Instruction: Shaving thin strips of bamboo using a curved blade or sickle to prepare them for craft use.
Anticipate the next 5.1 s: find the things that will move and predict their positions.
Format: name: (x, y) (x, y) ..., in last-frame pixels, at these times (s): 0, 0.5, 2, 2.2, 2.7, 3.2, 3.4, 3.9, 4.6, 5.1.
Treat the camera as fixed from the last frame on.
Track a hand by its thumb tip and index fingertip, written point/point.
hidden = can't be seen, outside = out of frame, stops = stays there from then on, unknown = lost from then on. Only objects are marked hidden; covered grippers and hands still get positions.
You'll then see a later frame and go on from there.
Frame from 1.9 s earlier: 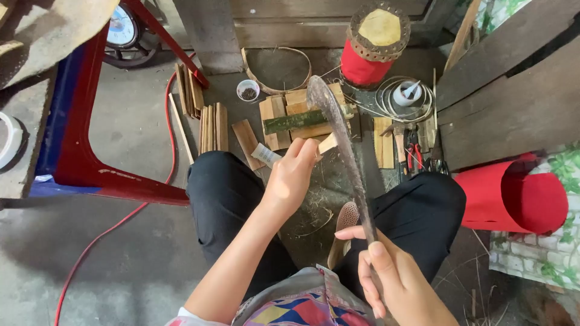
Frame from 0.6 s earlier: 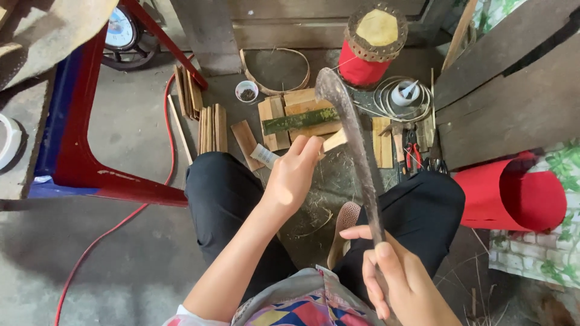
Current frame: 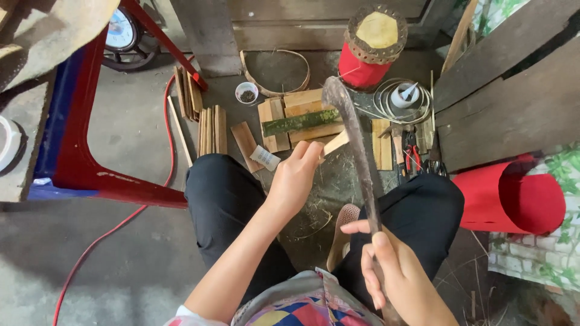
curved sickle with wooden handle: (366, 186) (374, 186) (371, 183) (362, 187) (392, 180) (364, 184) (368, 186) (361, 188) (349, 194) (350, 189)
long pale bamboo strip: (331, 146) (334, 143) (334, 145) (330, 150) (342, 146) (330, 149) (332, 146) (326, 152) (323, 157) (323, 155)
left hand: (309, 164)/(315, 163) (313, 161)/(320, 156) (316, 168)/(317, 170) (321, 165)/(315, 171) (324, 166)/(318, 169) (321, 178)/(321, 174) (317, 173)/(319, 173) stops
right hand: (374, 228)/(341, 227) (384, 235)/(345, 230) (379, 225)/(341, 226) (370, 226)/(336, 230) (397, 226)/(394, 191) (365, 232)/(366, 199) (371, 239)/(370, 211) (363, 241)/(361, 217) (352, 245)/(352, 219) (356, 247)/(351, 214)

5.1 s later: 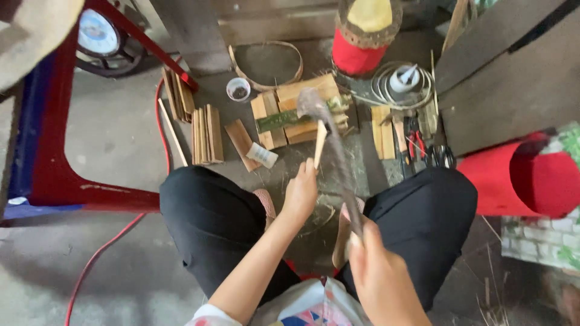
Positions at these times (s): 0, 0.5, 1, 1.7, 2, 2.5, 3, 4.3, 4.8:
curved sickle with wooden handle: (346, 186) (338, 195) (352, 181) (346, 154) (325, 157) (312, 155) (339, 182) (350, 187) (342, 189)
long pale bamboo strip: (319, 149) (312, 148) (301, 145) (328, 178) (324, 177) (317, 180) (330, 148) (312, 161) (278, 162)
left hand: (315, 173)/(312, 168) (310, 174)/(307, 165) (305, 167)/(307, 173) (319, 187)/(316, 183) (291, 178)/(279, 186) (309, 161)/(305, 206) (323, 133)/(328, 182) (306, 136)/(292, 139) (278, 164)/(286, 152)
right hand: (355, 247)/(349, 212) (347, 243)/(345, 219) (357, 238)/(352, 214) (326, 185)/(320, 176) (317, 181)/(309, 179) (311, 187)/(315, 171) (353, 240)/(348, 220) (354, 231)/(342, 208) (341, 230)/(335, 208)

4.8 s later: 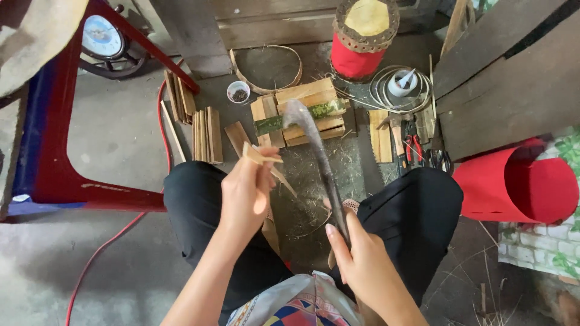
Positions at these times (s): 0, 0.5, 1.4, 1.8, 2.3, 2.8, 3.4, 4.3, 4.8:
curved sickle with wooden handle: (331, 190) (376, 182) (318, 173) (332, 171) (400, 183) (356, 208) (507, 238) (525, 260) (458, 223)
long pale bamboo strip: (267, 163) (92, 160) (322, 148) (329, 148) (270, 143) (191, 212) (252, 123) (215, 77) (240, 43)
left hand: (268, 165)/(276, 153) (47, 152)/(79, 139) (312, 200)/(295, 186) (324, 172)/(318, 178) (261, 166)/(261, 171) (246, 185)/(239, 185) (245, 138)/(248, 144) (249, 99)/(250, 105) (264, 59)/(268, 63)
right hand: (329, 230)/(324, 208) (358, 207)/(356, 177) (304, 193)/(301, 187) (318, 198)/(315, 189) (397, 204)/(381, 176) (342, 238)/(336, 212) outside/(428, 262) (474, 293)/(475, 255) (438, 249)/(438, 233)

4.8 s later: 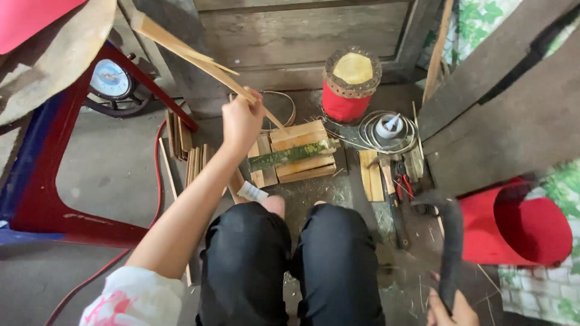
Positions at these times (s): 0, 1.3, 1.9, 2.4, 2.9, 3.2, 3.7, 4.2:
curved sickle with wooden handle: (450, 263) (318, 123) (309, 121) (371, 141) (443, 203) (487, 225) (418, 313) (347, 315)
long pale bamboo strip: (234, 86) (268, 58) (269, 60) (245, 48) (99, 49) outside (183, 242) (256, 283)
left hand: (256, 100)/(260, 104) (278, 68)/(283, 50) (275, 64)/(279, 50) (254, 60)/(258, 48) (103, 19)/(127, 5) outside (150, 267)/(239, 193) (269, 262)/(262, 273)
right hand: (433, 292)/(432, 274) (322, 145)/(322, 136) (311, 135)/(310, 140) (364, 161)/(361, 166) (422, 233)/(422, 211) (445, 270)/(438, 231) outside/(385, 317) outside/(334, 314)

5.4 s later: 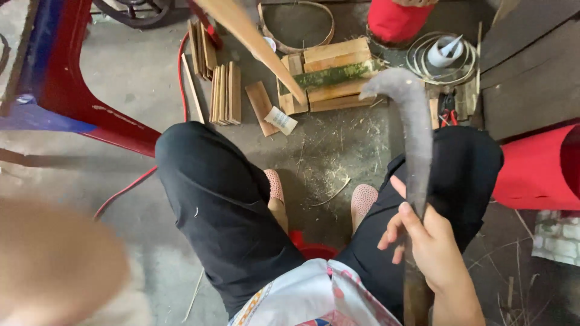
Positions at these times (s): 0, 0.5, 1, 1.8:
curved sickle with wooden handle: (418, 181) (406, 169) (350, 160) (356, 162)
long pale bamboo strip: hidden (303, 110) (309, 106) (321, 114)
right hand: (403, 205)/(398, 179) (395, 204)/(394, 181) (350, 206)/(351, 170) (355, 205)/(354, 165)

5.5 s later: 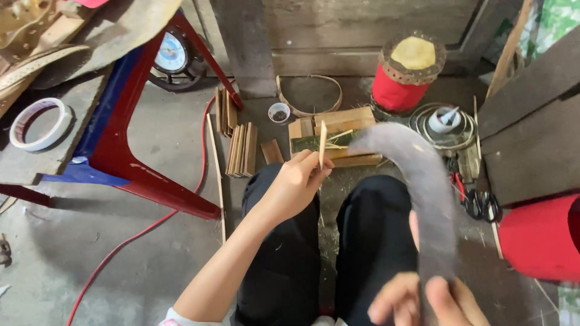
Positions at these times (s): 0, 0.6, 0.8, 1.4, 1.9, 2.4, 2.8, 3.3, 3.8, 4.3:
curved sickle with wooden handle: hidden (377, 206) (370, 206) (362, 208) (360, 211) (354, 212) (362, 210) (376, 216) (381, 217) (368, 215)
long pale bamboo strip: (323, 148) (351, 181) (351, 180) (357, 187) (352, 179) (354, 182) (356, 176) (355, 181) (349, 180) (349, 183)
left hand: (325, 171)/(328, 172) (338, 206)/(339, 163) (333, 190)/(323, 183) (353, 156)/(329, 206) (348, 154)/(337, 207) (353, 158)/(335, 213) (349, 153)/(342, 212) (342, 160)/(337, 224) (335, 158)/(328, 223) (331, 163)/(324, 226)

